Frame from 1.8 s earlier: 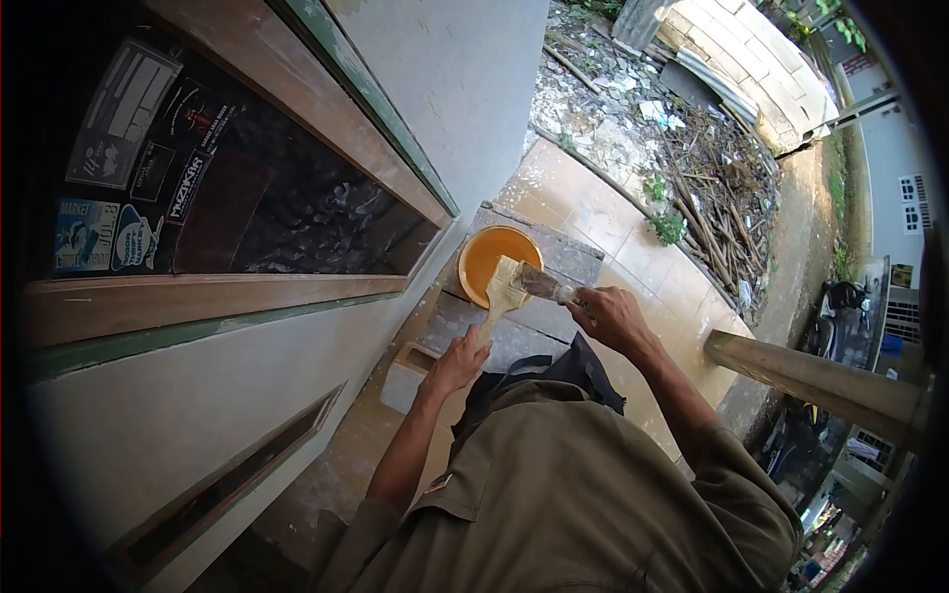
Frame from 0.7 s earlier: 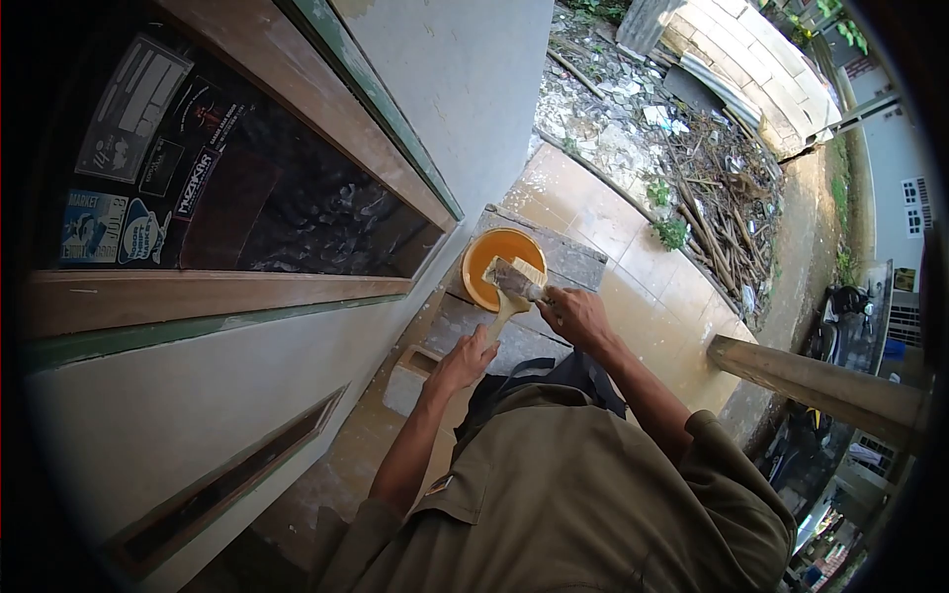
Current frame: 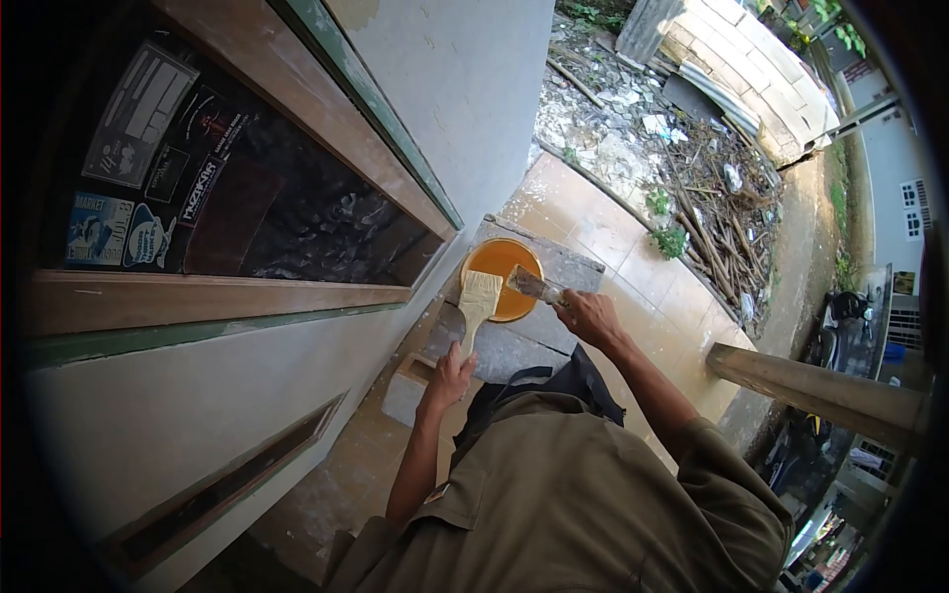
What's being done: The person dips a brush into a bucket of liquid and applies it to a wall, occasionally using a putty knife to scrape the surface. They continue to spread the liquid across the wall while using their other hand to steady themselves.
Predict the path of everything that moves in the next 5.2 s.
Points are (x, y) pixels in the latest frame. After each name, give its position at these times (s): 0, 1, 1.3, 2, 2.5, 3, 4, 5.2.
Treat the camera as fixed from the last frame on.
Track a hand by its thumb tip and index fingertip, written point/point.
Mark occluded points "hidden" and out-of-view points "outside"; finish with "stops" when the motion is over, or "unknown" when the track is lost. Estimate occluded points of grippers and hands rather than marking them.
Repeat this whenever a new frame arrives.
wide paint-covered brush: (477, 304) (504, 298) (507, 286) (506, 277) (508, 277) (502, 270) (526, 272) outside
putty knife: (541, 291) (550, 265) stops
left hand: (474, 354)/(459, 352) (514, 345)/(502, 353) (523, 333)/(514, 342) (534, 325)/(518, 327) (472, 321)/(458, 317) (471, 313)/(454, 300) (475, 314)/(457, 301) (457, 253)/(445, 245)
right hand: (557, 309)/(569, 304) (556, 278)/(569, 261) (560, 287)/(564, 274) (514, 299)/(521, 316) (518, 283)/(526, 287) (508, 274)/(518, 277) (547, 278)/(556, 279) outside/(623, 10)

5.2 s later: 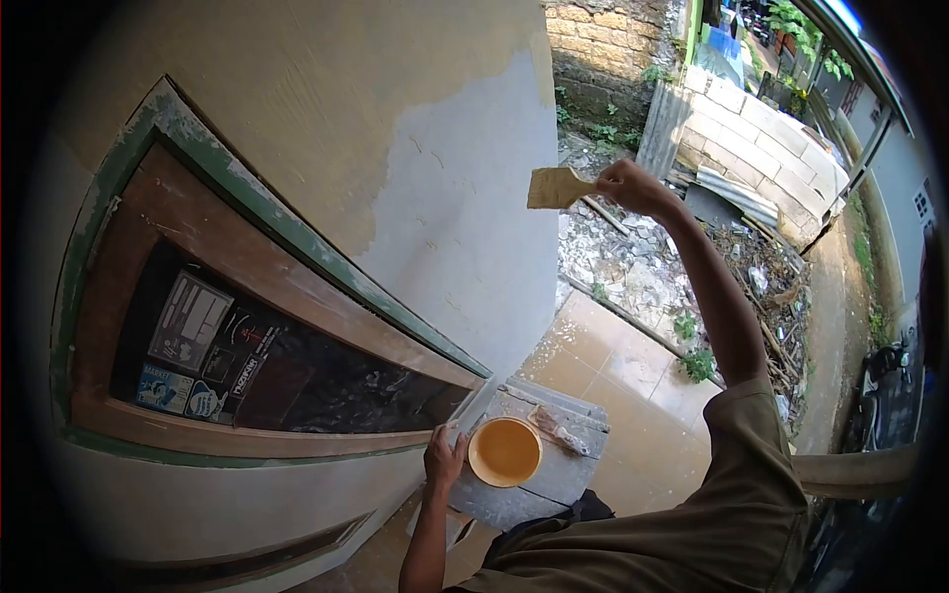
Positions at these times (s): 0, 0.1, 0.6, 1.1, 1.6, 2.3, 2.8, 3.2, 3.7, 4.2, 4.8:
wide paint-covered brush: (564, 187) (571, 139) (563, 66) (550, 63) (551, 89) (563, 74) (550, 110) (564, 80) (550, 97) (545, 83) (553, 68)
left hand: (461, 435)/(452, 426) (459, 400)/(452, 391) (446, 241)/(448, 232) (448, 246)/(449, 236) (449, 247)/(448, 237) (447, 251)/(446, 240) stops
right hand: (596, 188)/(601, 197) (602, 138)/(607, 155) (590, 73)/(591, 89) (579, 71)/(578, 86) (574, 94)/(572, 106) (589, 83)/(589, 99) (571, 117)/(571, 131) (589, 91)/(585, 104) (574, 109)/(569, 121) (570, 97)/(564, 110) (576, 82)/(569, 92)

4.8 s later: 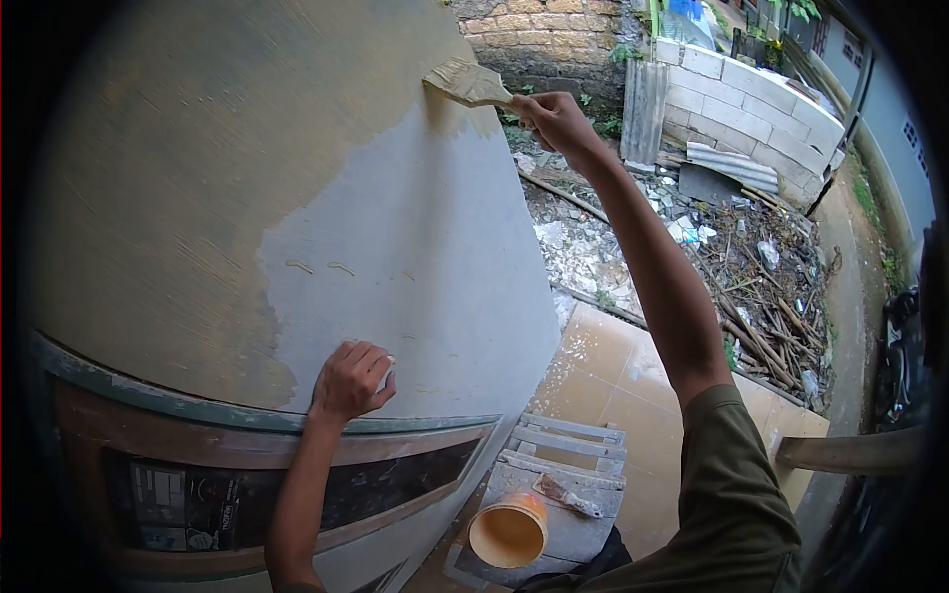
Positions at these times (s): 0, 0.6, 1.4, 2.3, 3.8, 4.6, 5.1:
wide paint-covered brush: (477, 86) (485, 108) (496, 145) (473, 90) (505, 135) (492, 96) (513, 152)
right hand: (515, 100)/(509, 115) (525, 120)/(520, 138) (530, 155)/(530, 175) (505, 129)/(523, 127) (540, 166)/(547, 164) (521, 128)/(529, 129) (538, 185)/(547, 185)

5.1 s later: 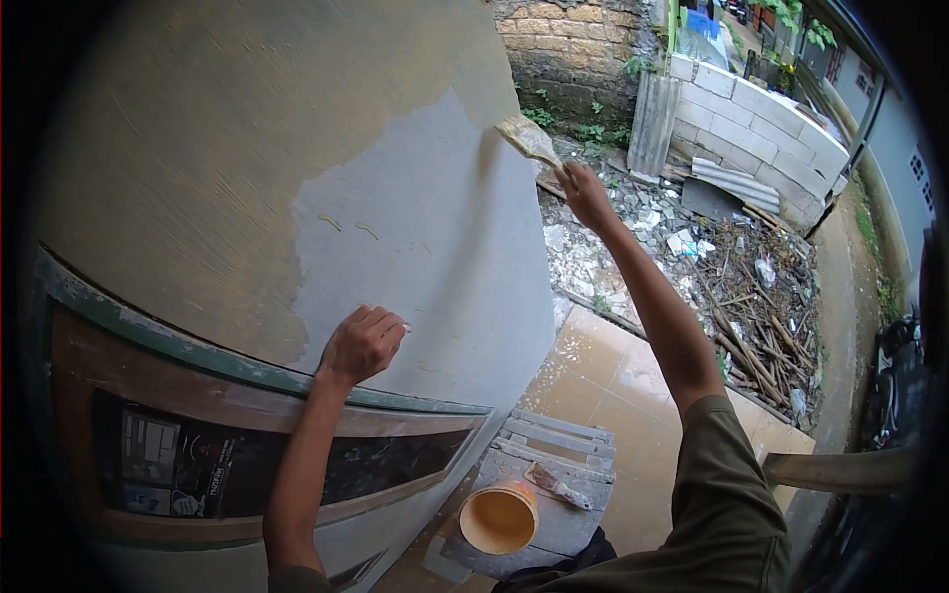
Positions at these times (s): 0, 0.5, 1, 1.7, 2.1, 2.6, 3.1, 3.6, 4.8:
wide paint-covered brush: (534, 144) (539, 187) (535, 415) (504, 538) (495, 527) (504, 518) (498, 526) (512, 533) (452, 416)
left hand: (397, 333)/(396, 333) (394, 333)/(396, 332) (406, 477)/(404, 473) (456, 536)/(457, 528) (459, 531)/(455, 524) (457, 532)/(455, 527) (459, 534)/(458, 528) (458, 534)/(455, 526) (354, 493)/(346, 484)
right hand: (554, 175)/(562, 177) (561, 213)/(568, 212) (569, 441)/(579, 437) (525, 544)/(530, 542) (506, 532)/(512, 531) (509, 521)/(513, 522) (520, 539)/(530, 537) (537, 549)/(546, 547) (490, 463)/(500, 452)

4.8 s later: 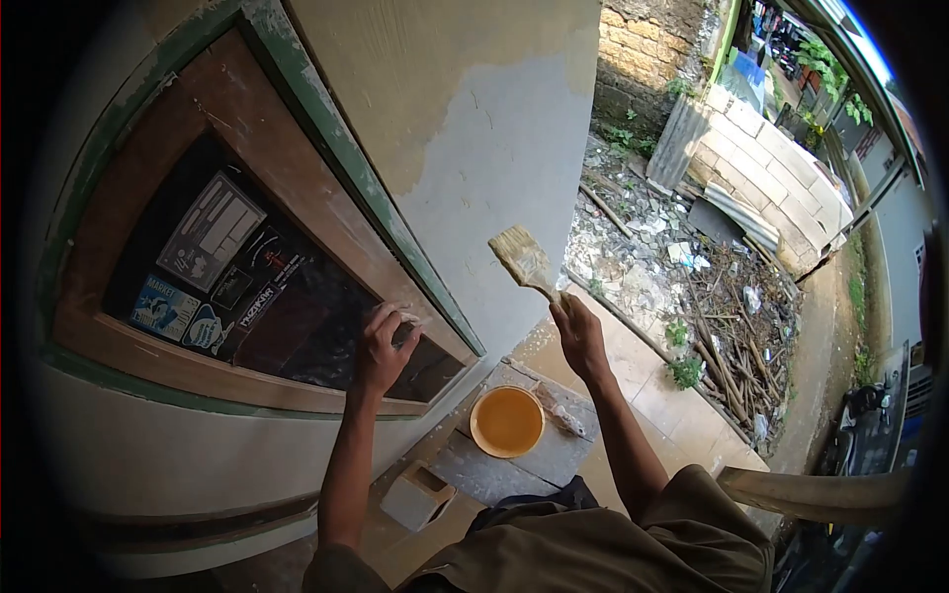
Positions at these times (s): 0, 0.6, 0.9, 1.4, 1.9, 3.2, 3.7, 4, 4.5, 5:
wide paint-covered brush: (528, 264) (497, 94) (503, 132) (500, 127) (502, 110) (510, 143) (488, 101) (504, 133) (497, 156) (513, 122)
left hand: (417, 328)/(409, 320) (386, 176)/(379, 171) (387, 177)/(381, 173) (387, 177)/(381, 172) (385, 179)/(381, 174) (384, 182)/(377, 176) (384, 184)/(377, 174) (378, 194)/(371, 183) (369, 198)/(367, 187) (369, 196)/(365, 189)
right hand: (553, 307)/(557, 306) (524, 138)/(528, 134) (530, 171)/(532, 166) (528, 165)/(531, 160) (529, 149)/(534, 145) (536, 177)/(539, 173) (517, 143)/(521, 140) (530, 175)/(535, 172) (523, 192)/(526, 188) (537, 156)/(542, 159)

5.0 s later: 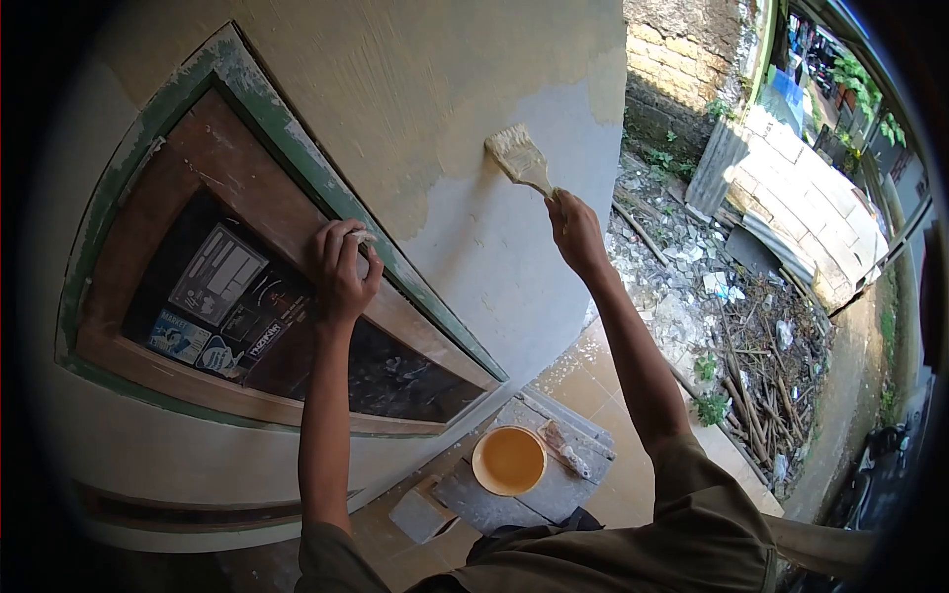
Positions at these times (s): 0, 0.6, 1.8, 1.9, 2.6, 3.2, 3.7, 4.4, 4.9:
wide paint-covered brush: (525, 163) (541, 163) (479, 182) (465, 154) (495, 148) (508, 138) (512, 142) (530, 141) (543, 104)
right hand: (549, 202)/(556, 204) (565, 200)/(570, 197) (509, 234)/(516, 230) (496, 210)/(505, 204) (519, 206)/(526, 200) (538, 191)/(544, 190) (540, 189)/(546, 189) (557, 183)/(563, 183) (569, 153)/(575, 155)

